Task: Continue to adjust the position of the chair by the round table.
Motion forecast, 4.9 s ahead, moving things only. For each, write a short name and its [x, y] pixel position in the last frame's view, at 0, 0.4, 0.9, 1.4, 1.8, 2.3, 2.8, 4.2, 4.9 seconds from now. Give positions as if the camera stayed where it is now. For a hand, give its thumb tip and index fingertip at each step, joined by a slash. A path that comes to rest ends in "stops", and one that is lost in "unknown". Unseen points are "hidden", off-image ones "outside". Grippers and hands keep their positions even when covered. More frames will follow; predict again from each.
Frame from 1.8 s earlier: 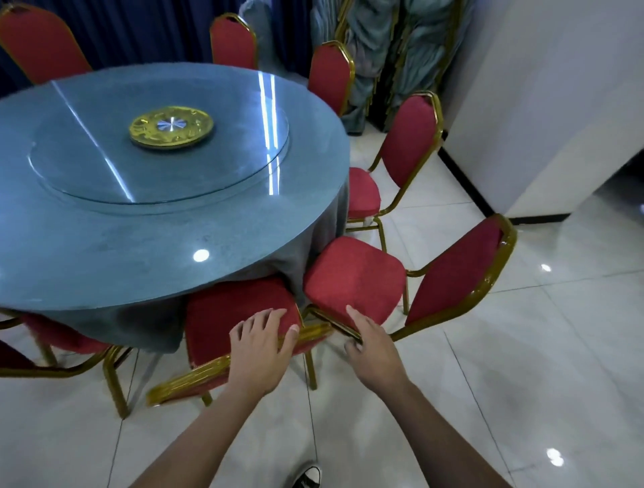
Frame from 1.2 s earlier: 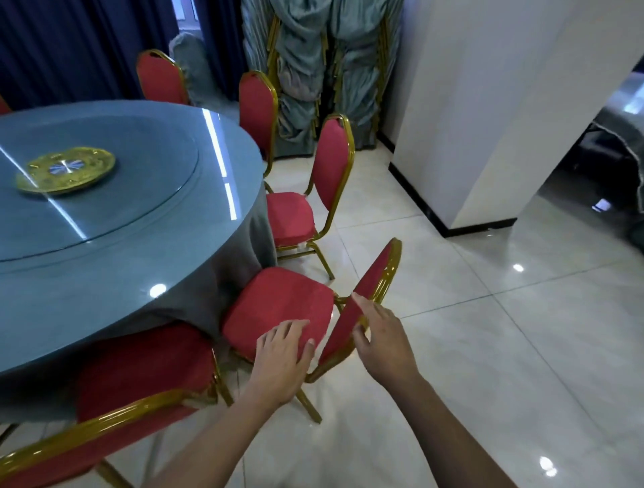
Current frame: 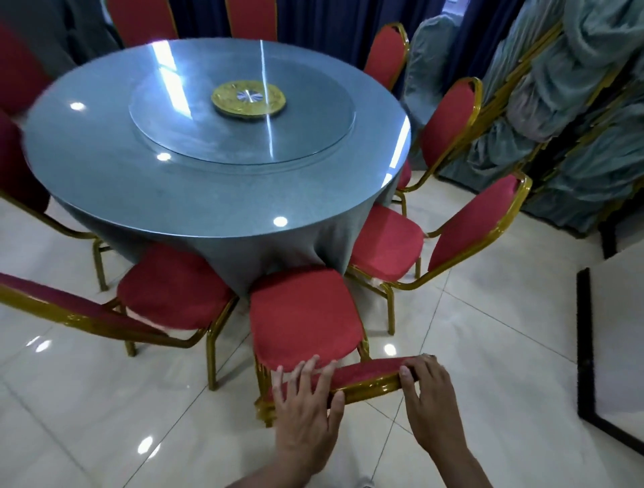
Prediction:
red chair with gold frame: [317, 342] [321, 312] [326, 277] [314, 273] [312, 271] [331, 280] stops
red chair with gold frame: [433, 236] [433, 236] [433, 236] [433, 236] [433, 236] [433, 236] [437, 207] [418, 210] [416, 213]
left hand: [338, 384]/[335, 367] [348, 330]/[339, 310] [375, 260]/[361, 249] [341, 255]/[329, 246] [389, 235]/[378, 241] [483, 218]/[477, 214] [512, 193]/[500, 187] [501, 166]/[477, 173] [512, 154]/[501, 166]
right hand: [405, 366]/[399, 366] [410, 320]/[409, 301] [420, 245]/[419, 236] [392, 247]/[390, 237] [419, 242]/[413, 228] [520, 212]/[514, 196] [546, 184]/[542, 170] [514, 145]/[495, 144] [513, 149]/[511, 150]

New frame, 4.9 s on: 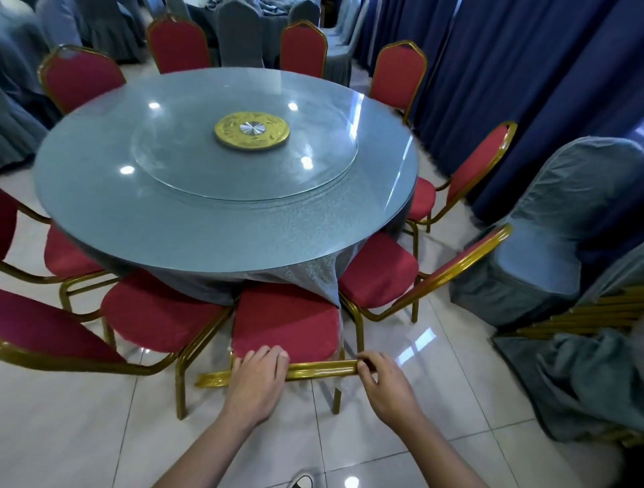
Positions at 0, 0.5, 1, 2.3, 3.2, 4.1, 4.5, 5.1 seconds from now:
red chair with gold frame: [285, 340] [283, 346] [291, 353] [291, 353] [291, 353] hidden hidden hidden
red chair with gold frame: [413, 272] [413, 272] [413, 272] [421, 258] [405, 260] [394, 264] stops
red chair with gold frame: [461, 179] [461, 179] [461, 179] [461, 179] [461, 179] [457, 168] [442, 180] [419, 177]
left hand: [282, 356]/[287, 363] [382, 332]/[379, 342] [478, 295]/[470, 289] [501, 248]/[482, 253] [503, 198]/[497, 206] [516, 134]/[511, 136] [510, 139]/[499, 137] [493, 130]/[483, 129]
right hand: [358, 362]/[354, 359] [429, 342]/[425, 326] [535, 292]/[528, 279] [527, 213]/[513, 203] [517, 187]/[505, 182] [525, 122]/[521, 116] [511, 118]/[506, 120] [484, 109]/[479, 108]

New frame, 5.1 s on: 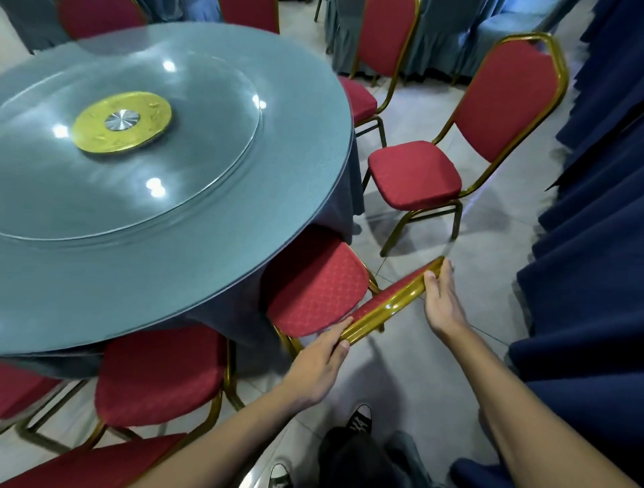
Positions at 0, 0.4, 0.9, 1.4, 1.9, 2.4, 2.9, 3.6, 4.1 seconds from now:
red chair with gold frame: [342, 292] [345, 287] [340, 284] [335, 278] stops
left hand: [348, 340]/[352, 317] [370, 314]/[368, 302] [433, 264]/[431, 258] [469, 195]/[469, 191] [545, 135]/[542, 135] [598, 92]/[593, 94] [580, 41]/[575, 42] [539, 32]/[532, 35] [565, 37]/[539, 59]
right hand: [431, 271]/[449, 257] [436, 252]/[452, 238] [449, 246]/[450, 232] [495, 183]/[489, 173] [570, 129]/[563, 120] [627, 73]/[618, 67] [599, 20]/[591, 15] [533, 21]/[524, 19] [536, 30]/[516, 40]

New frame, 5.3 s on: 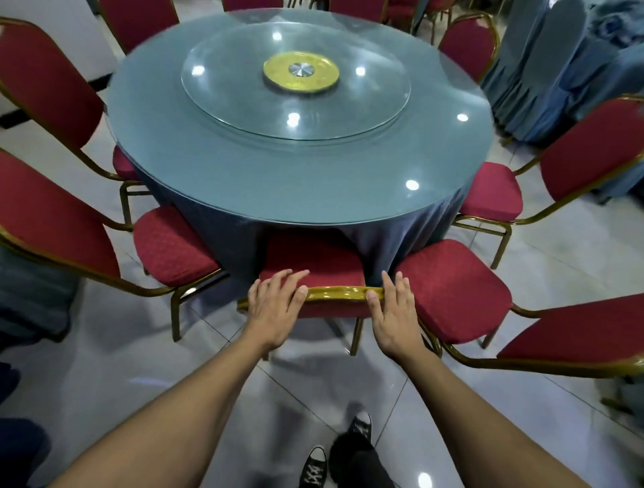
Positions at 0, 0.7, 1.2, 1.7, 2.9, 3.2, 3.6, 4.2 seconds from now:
red chair with gold frame: [312, 282] [309, 270] [298, 279] stops
red chair with gold frame: [508, 312] [508, 312] [508, 312] [508, 312] [514, 286] [492, 255] [463, 233] [476, 231]
left hand: [300, 286]/[304, 272] [310, 261]/[301, 251] [487, 316]/[480, 304] outside outside [643, 246]/[606, 241] [582, 203]/[554, 199] [607, 178]/[596, 179]
right hand: [373, 293]/[385, 273] [373, 268]/[378, 251] [548, 313]/[542, 288] outside outside outside/[629, 217] [601, 192]/[576, 182] [616, 180]/[599, 171]

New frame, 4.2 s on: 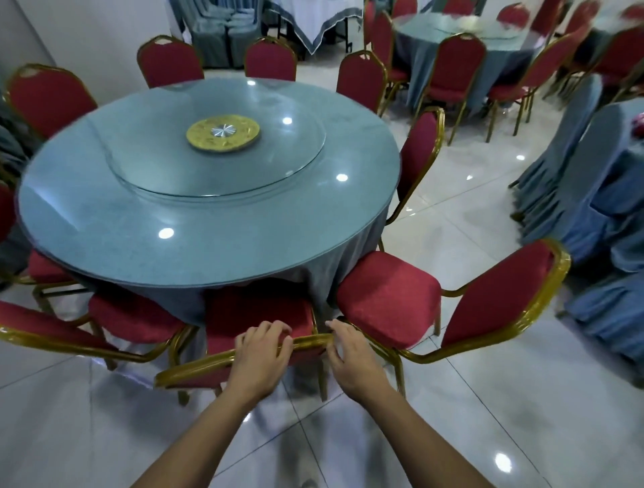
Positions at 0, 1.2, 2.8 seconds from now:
red chair with gold frame: [257, 337] [299, 327] [299, 327]
red chair with gold frame: [443, 300] [443, 291] [384, 258]
left hand: [288, 333]/[291, 329] [575, 281]/[563, 269] [473, 200]/[458, 204]
right hand: [329, 342]/[327, 320] [592, 265]/[585, 250] [475, 179]/[458, 186]

